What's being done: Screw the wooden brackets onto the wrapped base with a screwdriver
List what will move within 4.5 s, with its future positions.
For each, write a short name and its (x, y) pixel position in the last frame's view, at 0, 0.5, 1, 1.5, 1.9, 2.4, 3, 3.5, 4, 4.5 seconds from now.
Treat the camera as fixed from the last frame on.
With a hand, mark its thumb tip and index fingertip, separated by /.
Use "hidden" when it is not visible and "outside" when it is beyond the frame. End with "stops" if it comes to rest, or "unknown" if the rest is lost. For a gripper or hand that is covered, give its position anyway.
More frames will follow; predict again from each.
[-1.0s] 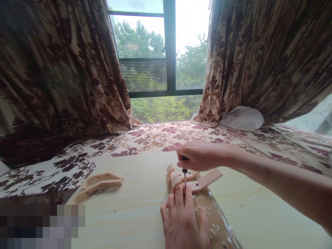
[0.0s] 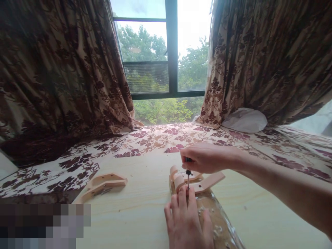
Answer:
right hand: (186, 165)/(187, 166) (191, 168)/(187, 170) (179, 165)/(182, 164) (183, 164)/(187, 162) (183, 165)/(188, 163) (186, 167)/(188, 167) (185, 168)/(185, 166) (189, 168)/(187, 170) stops

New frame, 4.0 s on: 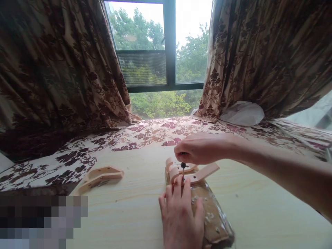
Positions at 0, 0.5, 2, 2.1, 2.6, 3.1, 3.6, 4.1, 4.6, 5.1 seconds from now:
left hand: (192, 198)/(189, 177) (193, 198)/(189, 178) (197, 205)/(189, 180) (201, 216)/(189, 186) (203, 234)/(188, 190) (202, 233)/(188, 188) (201, 231)/(188, 191) (204, 230)/(188, 188) (206, 233)/(188, 188) (206, 233)/(189, 189)
right hand: (183, 157)/(186, 162) (182, 158)/(185, 160) (185, 160)/(186, 165) (188, 164)/(185, 169) (187, 164)/(187, 166) (186, 165)/(187, 166) (183, 167)/(185, 170) (187, 165)/(188, 167) (187, 162)/(189, 165) (186, 159)/(189, 164)

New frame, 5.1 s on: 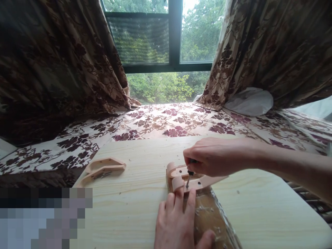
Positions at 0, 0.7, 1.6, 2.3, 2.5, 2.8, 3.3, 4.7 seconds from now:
small screwdriver with black and green handle: (190, 172) (190, 174) (189, 176) (188, 177) (188, 181) (188, 176) (189, 176) (188, 178)
left hand: (210, 233)/(193, 189) (214, 233)/(194, 188) (221, 232)/(196, 186) (220, 231)/(195, 186) (221, 230)/(196, 186) (220, 229)/(196, 186) (213, 232)/(193, 189) (215, 231)/(193, 189)
right hand: (195, 165)/(198, 168) (193, 172)/(198, 173) (195, 173)/(197, 177) (194, 173)/(200, 177) (191, 173)/(201, 178) (192, 173)/(198, 176) (194, 170)/(201, 174) (202, 176)/(202, 181)

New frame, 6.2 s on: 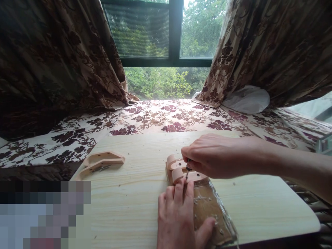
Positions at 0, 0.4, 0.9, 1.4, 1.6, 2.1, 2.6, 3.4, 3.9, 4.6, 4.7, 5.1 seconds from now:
right hand: (192, 163)/(199, 167) (197, 163)/(200, 170) (197, 164)/(198, 165) (195, 163)/(202, 166) (195, 162)/(198, 167) (196, 163)/(201, 167) (195, 163)/(197, 164) (198, 164)/(203, 169) (198, 164)/(199, 165) (198, 163)/(201, 168) (197, 164)/(199, 171) (189, 161)/(197, 166)

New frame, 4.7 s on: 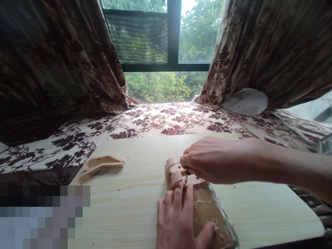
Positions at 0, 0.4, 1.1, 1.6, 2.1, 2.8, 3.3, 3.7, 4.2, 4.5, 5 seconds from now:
right hand: (196, 167)/(198, 174) (188, 164)/(196, 170) (197, 170)/(196, 175) (194, 165)/(197, 168) (190, 163)/(196, 168) (190, 165)/(199, 167) (188, 162)/(195, 166) (195, 164)/(198, 169) (194, 164)/(198, 167) (193, 164)/(200, 169) (196, 165)/(202, 170)

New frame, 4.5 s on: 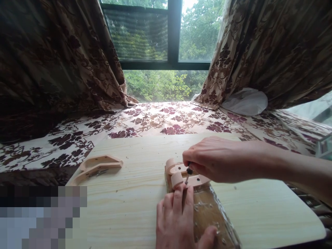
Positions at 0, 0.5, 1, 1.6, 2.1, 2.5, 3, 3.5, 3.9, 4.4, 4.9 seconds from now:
small screwdriver with black and green handle: (189, 170) (187, 171) (190, 170) (189, 170) (190, 170) (189, 173) (189, 172) (188, 171) (185, 170) (189, 167) (193, 164)
left hand: (208, 224)/(190, 186) (204, 224)/(189, 187) (205, 225)/(189, 187) (204, 225)/(189, 187) (205, 224)/(189, 187) (205, 223)/(190, 186) (205, 225)/(190, 187) (202, 224)/(190, 188) (203, 219)/(190, 189) (180, 186)/(174, 168) (182, 186)/(177, 173)
right hand: (194, 166)/(202, 172) (198, 167)/(204, 173) (199, 167)/(203, 172) (194, 163)/(202, 168) (193, 165)/(204, 170) (198, 168)/(204, 174) (197, 169)/(202, 174) (189, 166)/(197, 169) (178, 161)/(185, 164) (185, 163)/(187, 166) (188, 158)/(193, 161)

